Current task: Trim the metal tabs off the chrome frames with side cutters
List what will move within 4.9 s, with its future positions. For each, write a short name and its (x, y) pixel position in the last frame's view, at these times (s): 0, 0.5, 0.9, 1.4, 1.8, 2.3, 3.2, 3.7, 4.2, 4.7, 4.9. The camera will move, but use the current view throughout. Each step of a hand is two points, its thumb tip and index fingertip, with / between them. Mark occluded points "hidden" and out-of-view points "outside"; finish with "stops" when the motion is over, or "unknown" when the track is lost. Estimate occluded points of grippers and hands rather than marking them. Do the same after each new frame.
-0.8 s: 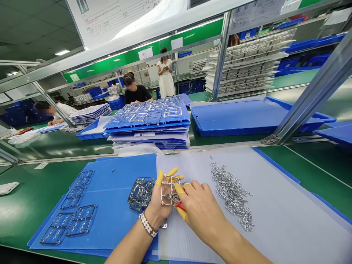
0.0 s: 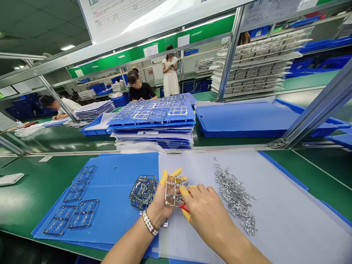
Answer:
red-handled side cutters: (182, 203) (184, 194) (184, 194) (194, 198) (192, 197) (194, 199) (191, 206) (197, 182) (177, 203) (182, 193) (181, 193)
chrome grid frame: (175, 191) (177, 195) (176, 195) (177, 195) (178, 195) (177, 196) (176, 193) (181, 186) (172, 185) (174, 192) (174, 191)
left hand: (167, 170)/(181, 170) (171, 173)/(185, 176) (172, 174)/(185, 177) (170, 173)/(189, 180) (171, 174)/(187, 179) (170, 173)/(188, 179) (169, 172)/(187, 178) (194, 203)/(175, 168) (162, 170)/(175, 168) (163, 173)/(178, 170) (164, 173)/(178, 170)
right hand: (186, 201)/(184, 193) (188, 191)/(186, 185) (189, 192)/(188, 187) (195, 198)/(196, 188) (193, 197)/(195, 189) (199, 197)/(196, 190) (200, 206)/(194, 198) (188, 184)/(189, 181) (176, 202)/(174, 192) (182, 195)/(182, 185) (182, 195)/(182, 183)

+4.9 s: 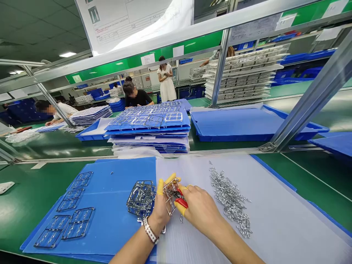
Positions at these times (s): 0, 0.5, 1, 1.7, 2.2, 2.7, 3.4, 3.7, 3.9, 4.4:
red-handled side cutters: (179, 198) (181, 198) (182, 198) (191, 206) (195, 203) (194, 200) (196, 201) (195, 205) (192, 204) (190, 208)
chrome grid frame: (171, 197) (173, 195) (173, 196) (184, 205) (182, 205) (181, 204) (180, 203) (175, 199) (176, 200) (172, 195)
left hand: (162, 178)/(175, 174) (164, 180)/(176, 176) (165, 180)/(177, 176) (174, 183)/(188, 183) (172, 183)/(187, 183) (170, 184)/(184, 181) (167, 181)/(181, 180) (161, 179)/(177, 178) (162, 180)/(178, 178) (158, 178)/(173, 175)
right hand: (180, 200)/(179, 187) (181, 200)/(182, 196) (182, 201)/(182, 195) (195, 207)/(194, 203) (197, 205)/(198, 201) (195, 201)/(198, 198) (199, 202)/(200, 200) (197, 207)/(199, 205) (195, 207)/(197, 204) (194, 210)/(194, 207)

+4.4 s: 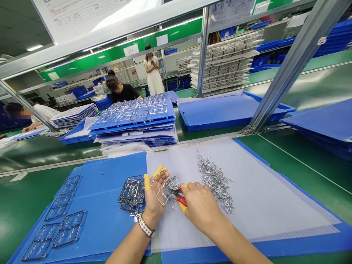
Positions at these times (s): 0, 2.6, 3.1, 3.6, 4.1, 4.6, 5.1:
red-handled side cutters: (180, 196) hidden hidden (190, 193) (170, 192) (170, 193) (178, 186)
chrome grid frame: (70, 228) (90, 215) (84, 213) (153, 182) (164, 184) (164, 184) (165, 186)
left hand: (146, 173)/(161, 167) (99, 213)/(97, 193) (94, 209)/(98, 190) (146, 170)/(158, 161) (160, 175)/(167, 170) stops

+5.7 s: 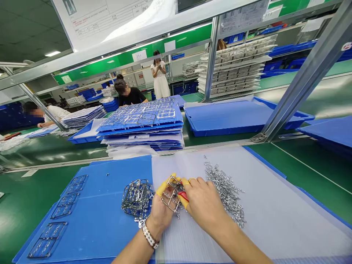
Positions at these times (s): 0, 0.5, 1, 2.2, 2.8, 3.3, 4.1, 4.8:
red-handled side cutters: (181, 193) (183, 193) (191, 198) (180, 207) (192, 183) (169, 217) (176, 196) (189, 195)
left hand: (167, 182)/(173, 175) (169, 184)/(175, 178) (163, 180)/(172, 175) (161, 180)/(170, 175) (183, 203)/(175, 179) (159, 176)/(170, 169) (162, 180)/(170, 173) (164, 181)/(178, 177)
right hand: (183, 192)/(184, 185) (191, 192)/(187, 187) (193, 198)/(193, 190) (187, 205)/(184, 200) (182, 181)/(183, 180) (173, 215)/(166, 208) (176, 197)/(177, 189) (190, 195)/(191, 191)

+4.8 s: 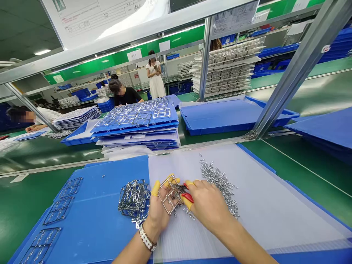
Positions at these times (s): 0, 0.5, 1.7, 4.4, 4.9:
red-handled side cutters: (185, 194) (183, 191) (183, 198) (194, 208) (192, 192)
chrome grid frame: (42, 246) (42, 246) (42, 246) (143, 203) (172, 194)
left hand: (160, 181)/(174, 176) (166, 185)/(173, 179) (154, 180)/(166, 175) (129, 183)/(150, 173) (161, 178)/(170, 169)
right hand: (186, 194)/(187, 190) (185, 191)/(187, 189) (191, 197)/(187, 193) (195, 213)/(187, 193) (186, 191)/(186, 186)

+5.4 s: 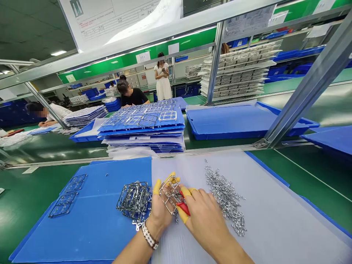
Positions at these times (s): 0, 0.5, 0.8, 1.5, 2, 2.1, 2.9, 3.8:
red-handled side cutters: (182, 203) (180, 201) (179, 201) (185, 196) (186, 195) (186, 195) (186, 195) (188, 202)
right hand: (185, 202)/(182, 188) (180, 202)/(180, 189) (181, 202)/(180, 190) (187, 195)/(189, 190) (187, 195)/(189, 191) (188, 195)/(189, 191) (187, 194)/(188, 190) (191, 201)/(192, 197)

